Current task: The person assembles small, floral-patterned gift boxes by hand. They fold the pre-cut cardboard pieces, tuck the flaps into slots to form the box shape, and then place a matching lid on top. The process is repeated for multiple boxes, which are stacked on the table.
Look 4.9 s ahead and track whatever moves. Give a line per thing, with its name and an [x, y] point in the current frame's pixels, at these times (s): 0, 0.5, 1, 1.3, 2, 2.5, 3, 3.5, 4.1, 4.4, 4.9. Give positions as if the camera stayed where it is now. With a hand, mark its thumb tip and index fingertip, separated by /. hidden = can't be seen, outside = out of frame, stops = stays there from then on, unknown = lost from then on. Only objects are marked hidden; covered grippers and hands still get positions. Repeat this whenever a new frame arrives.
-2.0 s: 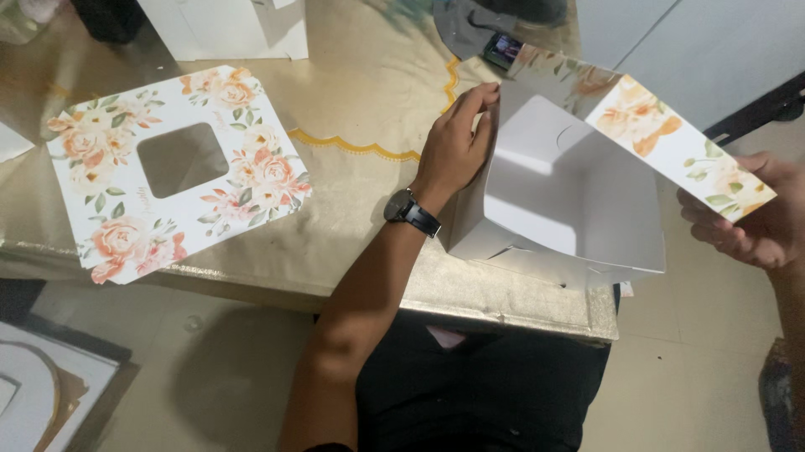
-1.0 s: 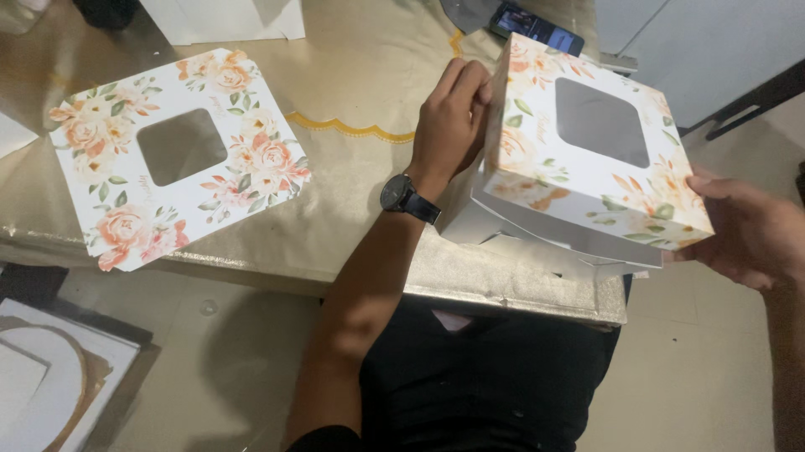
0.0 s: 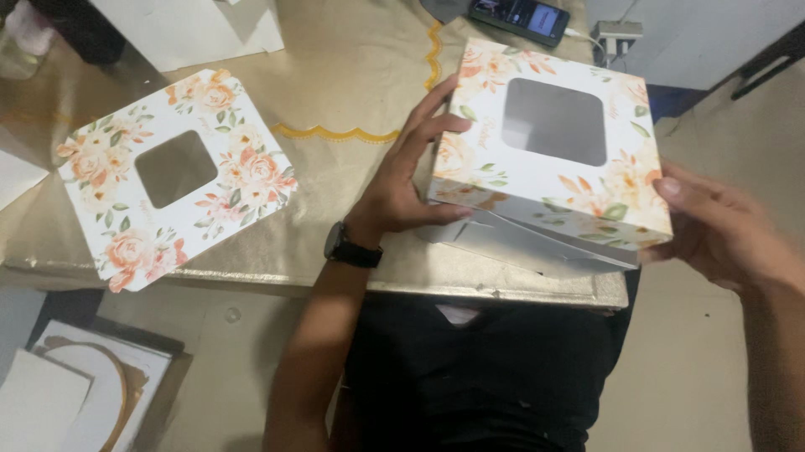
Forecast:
folded floral box lid with window: [553, 128] [540, 119] [528, 110] [530, 111] [534, 109] [514, 120] [510, 113] [488, 101] [488, 98] [492, 104] [495, 111]
white cardboard box base: [528, 232] [530, 156] [520, 131] [525, 125] [531, 121] [508, 136] [484, 180] [424, 141] [417, 132] [418, 139] [420, 144]
left hand: [470, 214]/[461, 125] [476, 201]/[452, 124] [510, 231]/[550, 174] [578, 223]/[618, 164] [588, 217]/[597, 173] [543, 233]/[575, 203] [383, 189]/[375, 159] [418, 213]/[404, 190] [429, 207]/[426, 198] [440, 207]/[435, 202] [446, 212]/[440, 206]
right hand: [660, 184]/[639, 157] [595, 275]/[628, 187] [577, 264]/[606, 178] [569, 264]/[605, 171] [555, 235]/[599, 163] [549, 251]/[585, 179] [532, 231]/[565, 164] [448, 200]/[411, 136] [440, 185]/[422, 134] [449, 192]/[436, 141] [449, 205]/[431, 155]

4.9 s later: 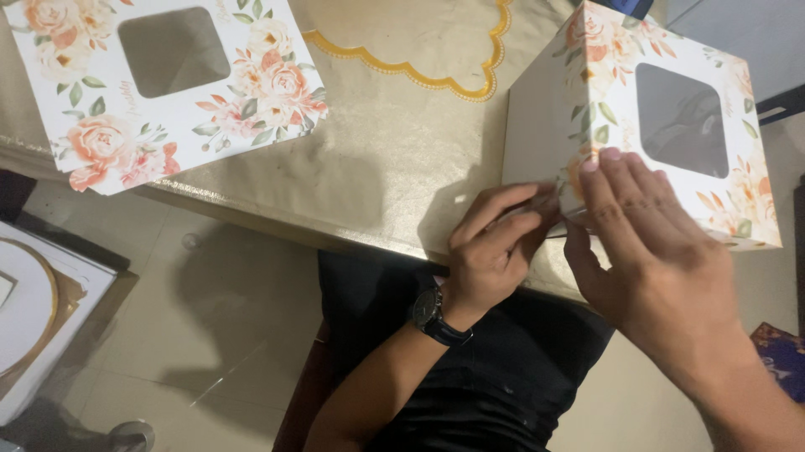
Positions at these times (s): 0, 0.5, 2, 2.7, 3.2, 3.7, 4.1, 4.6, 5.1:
folded floral box lid with window: [677, 123] [692, 120] [722, 140] [737, 160] [715, 156] [716, 156] [726, 149] [752, 165] [730, 142]
white cardboard box base: [553, 138] [629, 182] [623, 202] [649, 216] [660, 196] [658, 194] [668, 191] [693, 195] [681, 169]
left hand: [549, 219]/[548, 212] [572, 135]/[539, 88] [543, 152]/[599, 54] [605, 199]/[651, 117] [654, 272]/[699, 207] [633, 275]/[702, 224] [651, 265]/[704, 225] [677, 265]/[711, 222] [664, 265]/[703, 214]
right hand: [580, 219]/[589, 160] [779, 189]/outside [678, 265]/[723, 251] [704, 267]/[768, 267] [676, 262]/[727, 246] [689, 261]/[721, 248] [683, 261]/[711, 245] [697, 266]/[722, 242] outside

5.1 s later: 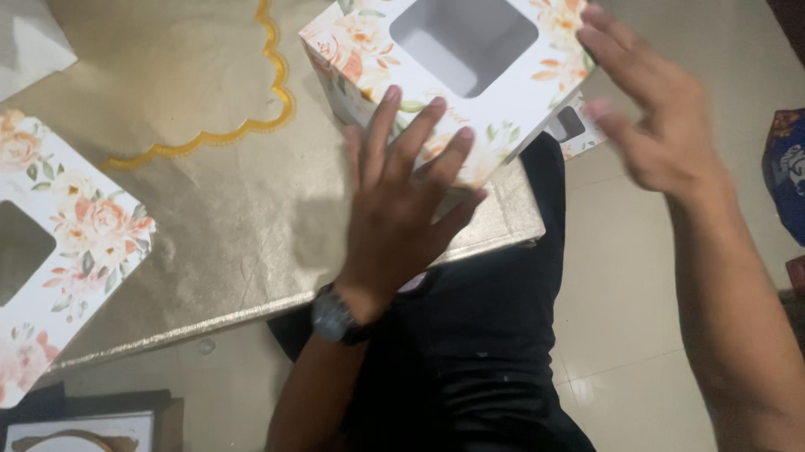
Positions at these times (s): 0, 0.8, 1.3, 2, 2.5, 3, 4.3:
folded floral box lid with window: [459, 44] [429, 62] [460, 256] [454, 286] [546, 250] [587, 249] [464, 355]
white cardboard box base: [440, 94] [430, 81] [422, 131] [425, 174] [411, 246] [440, 207] [350, 382]
left hand: [481, 191]/[462, 136] [357, 129]/[314, 110] [301, 224]/[302, 222] [227, 266]/[207, 218] [497, 342]/[517, 317] [552, 263]/[538, 278] [229, 365]/[295, 288]
right hand: [620, 85]/[641, 20] [547, 106]/[560, 68] [578, 203]/[631, 100] [608, 267]/[625, 203] [569, 376]/[554, 369] [520, 391]/[523, 382] [430, 300]/[377, 261]

